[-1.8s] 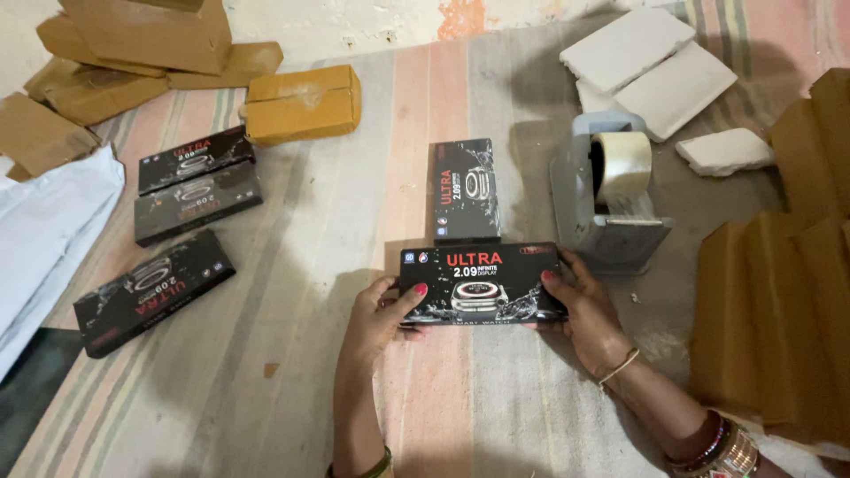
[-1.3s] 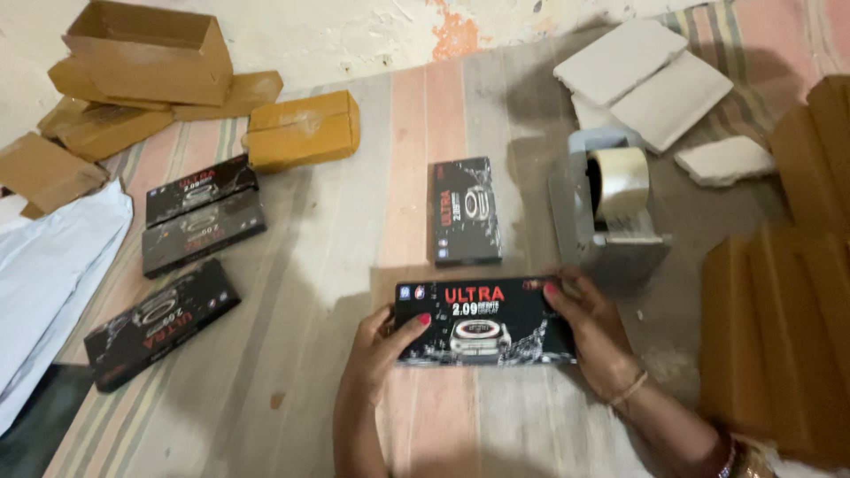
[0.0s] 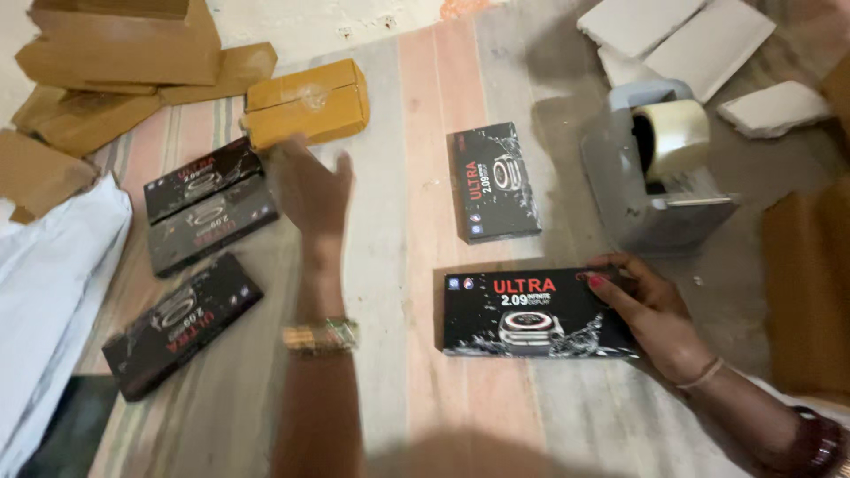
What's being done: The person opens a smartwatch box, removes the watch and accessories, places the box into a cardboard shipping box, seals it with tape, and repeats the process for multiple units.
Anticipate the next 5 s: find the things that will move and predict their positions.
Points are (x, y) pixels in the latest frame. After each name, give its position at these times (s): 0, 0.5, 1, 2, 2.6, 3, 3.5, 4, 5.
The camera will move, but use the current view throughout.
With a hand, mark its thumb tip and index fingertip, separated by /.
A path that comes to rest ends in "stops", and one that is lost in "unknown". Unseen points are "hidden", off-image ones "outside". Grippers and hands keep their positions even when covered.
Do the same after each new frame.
black smartwatch box: (538, 313) (582, 369) (546, 328) outside (665, 308) (591, 314) (581, 318) (591, 309) (571, 307)
brown cardboard shipping box: (122, 42) (220, 61) (250, 41) (701, 432) (633, 341) (613, 333) (631, 297) (641, 286) (647, 299)
left hand: (341, 160)/(301, 144) (233, 93)/(192, 40) (271, 93)/(251, 49) (678, 393)/(680, 385) (669, 440)/(718, 364) (677, 458)/(712, 362) (672, 454)/(663, 358) (642, 415)/(633, 360) (637, 409)/(611, 366)
right hand: (595, 281)/(588, 269) (665, 338)/(663, 322) (615, 300)/(613, 287) outside (701, 236)/(716, 203) (614, 269)/(628, 238) (605, 289)/(609, 260) (670, 303)/(646, 287) (627, 305)/(621, 298)

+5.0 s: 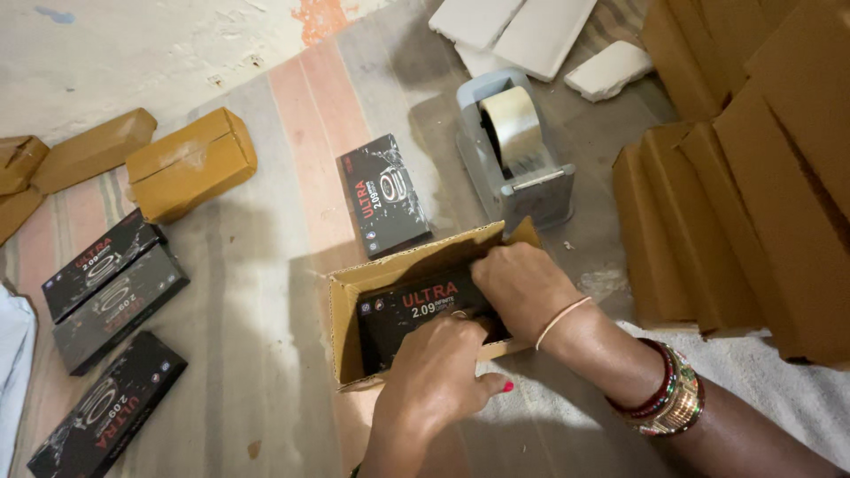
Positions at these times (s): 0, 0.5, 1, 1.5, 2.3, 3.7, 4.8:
brown cardboard shipping box: (432, 305) (438, 299) (434, 301) (432, 311) (436, 307) (404, 296) (407, 293)
left hand: (503, 383)/(481, 350) (467, 378)/(434, 351) (447, 384)/(423, 345) (377, 351)/(359, 316) (380, 349)/(348, 308) (363, 322)/(347, 308) (421, 306)/(378, 284)
right hand: (501, 288)/(496, 282) (497, 302)/(475, 290) (485, 289)/(474, 269) (502, 282)/(500, 257) (507, 311)/(514, 240) (482, 286)/(462, 244) (485, 291)/(468, 249)

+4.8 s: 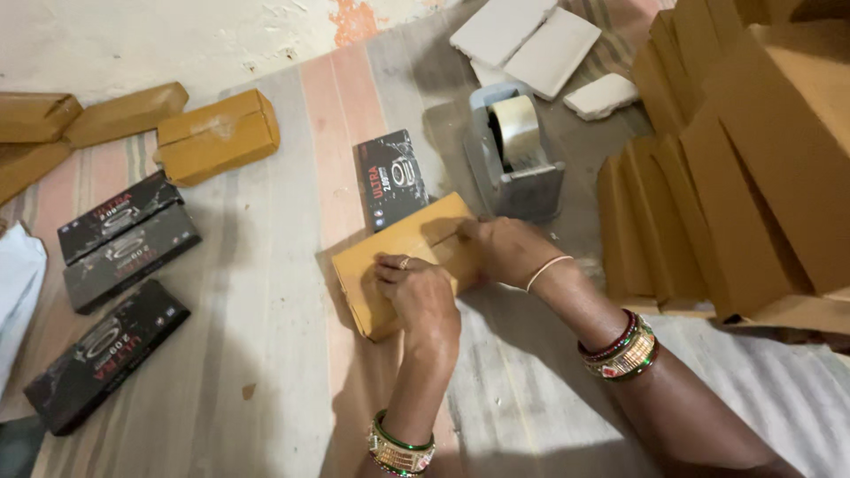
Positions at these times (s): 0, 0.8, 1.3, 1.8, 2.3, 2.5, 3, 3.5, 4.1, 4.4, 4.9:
piece of clear tape: hidden hidden hidden hidden hidden hidden hidden hidden (536, 182) (538, 191) (490, 238)
left hand: (419, 278)/(385, 253) (417, 289)/(400, 252) (418, 290)/(401, 251) (418, 287)/(401, 251) (421, 289)/(400, 251) (419, 288)/(400, 251) (418, 287)/(399, 251) (420, 289)/(402, 251) (418, 293)/(402, 251) (419, 295)/(402, 251) (408, 283)/(375, 269)
right hand: (475, 268)/(464, 232) (538, 166)/(563, 168) (528, 160)/(542, 166) (532, 160)/(538, 154) (550, 167)/(550, 167) (545, 173)/(548, 186) (525, 184)/(533, 190) (531, 184)/(542, 189) (535, 186)/(545, 190) (539, 198)/(546, 201) (496, 240)/(495, 235)

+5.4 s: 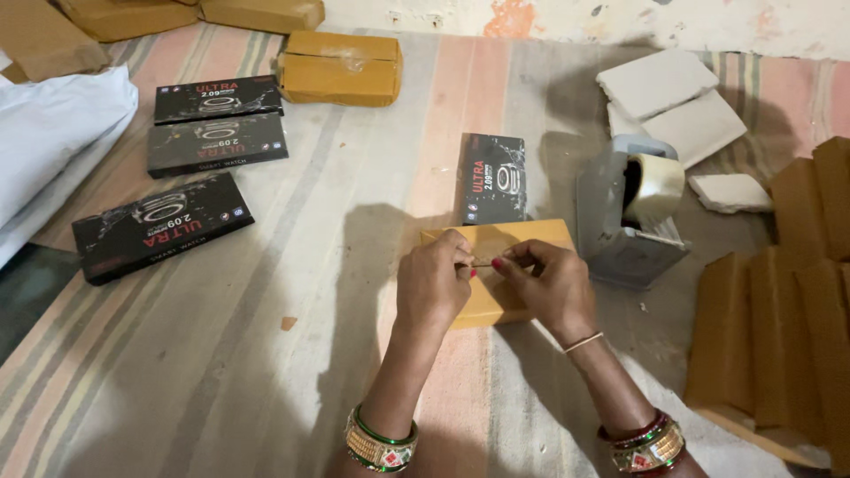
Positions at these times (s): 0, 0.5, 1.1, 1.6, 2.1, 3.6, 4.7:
brown cardboard shipping box: (498, 272) (494, 269) (508, 271) (505, 273) (496, 275) (503, 278) (496, 306)
piece of clear tape: (483, 263) (488, 260) (496, 262) (502, 265) (497, 264) (501, 266) hidden
left hand: (464, 265)/(466, 249) (462, 263)/(463, 249) (462, 259)/(458, 240) (457, 260)/(424, 224) (447, 267)/(434, 245) (437, 274)/(427, 254) (444, 314)/(445, 256)
right hand: (501, 262)/(511, 258) (513, 257)/(566, 213) (453, 311)/(475, 248) (477, 285)/(506, 229) (549, 247)/(567, 222) (575, 255)/(566, 254) (464, 316)/(459, 271)

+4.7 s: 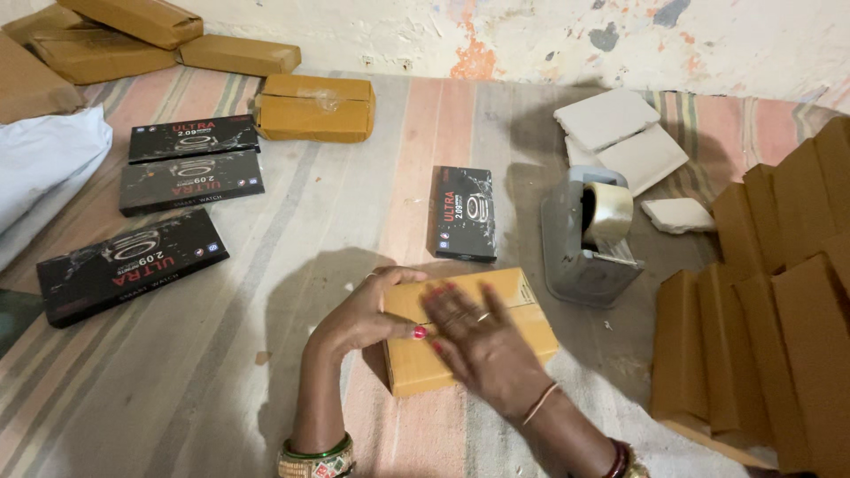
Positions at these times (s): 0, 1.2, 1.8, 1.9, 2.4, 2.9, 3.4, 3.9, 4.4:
brown cardboard shipping box: (467, 329) (467, 362) outside outside hidden hidden hidden hidden hidden
black smartwatch box with lid: (131, 266) (131, 266) (131, 266) (131, 266) (131, 266) (131, 266) (133, 245) (345, 236) (473, 288)
left hand: (419, 339)/(419, 283) (446, 376)/(432, 312) outside outside outside (770, 122)/(728, 114) (178, 226)/(206, 242) (345, 257)/(358, 255) (473, 337)/(471, 306)
right hand: (437, 339)/(431, 296) (524, 277)/(508, 272) (524, 280)/(514, 285) (524, 281)/(515, 286) (523, 280)/(515, 281) (525, 287)/(515, 285) (525, 284)/(517, 282) (524, 277)/(516, 282) (488, 340)/(494, 276)

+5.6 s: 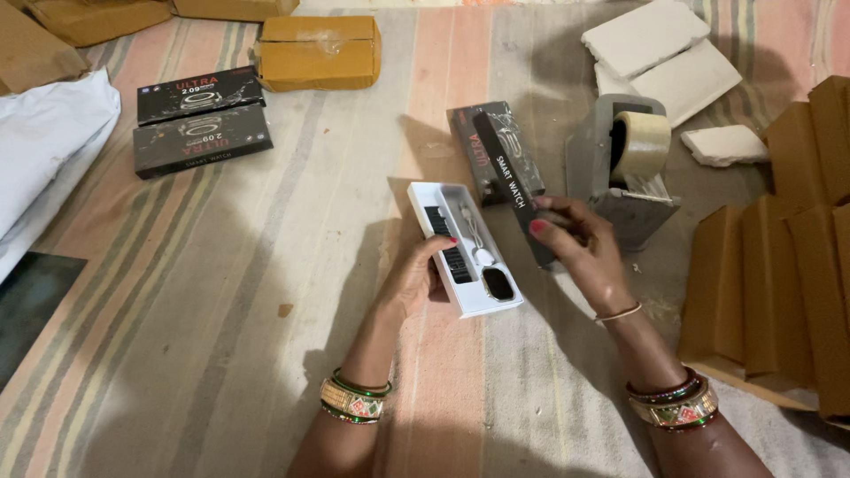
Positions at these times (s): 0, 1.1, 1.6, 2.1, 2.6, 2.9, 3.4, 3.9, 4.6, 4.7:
white smartwatch tray: (465, 248) (488, 228) (493, 192) (462, 255) (417, 243) (421, 245) (423, 247) (428, 243) (442, 251) (440, 250)
smartwatch body: (497, 283) hidden (518, 281) (518, 282) (518, 283) (512, 255) (570, 239) (544, 258) (462, 294) (462, 292)
black watch strap: (448, 244) hidden hidden (517, 207) stops
left hand: (451, 243)/(455, 232) (445, 225)/(455, 226) (421, 215)/(424, 207) (442, 233)/(437, 221) (393, 231)/(388, 214) (396, 230)/(394, 214) (400, 231)/(399, 214) (401, 229)/(404, 218) (415, 230)/(418, 221) (415, 230)/(419, 221)
right hand: (538, 232)/(541, 210) (504, 261)/(516, 224) (548, 217)/(548, 203) (501, 260)/(494, 239) (511, 303)/(517, 268) (522, 251)/(517, 236) (608, 204)/(544, 199) (553, 213)/(526, 239) (472, 283)/(472, 274) (470, 286)/(470, 272)

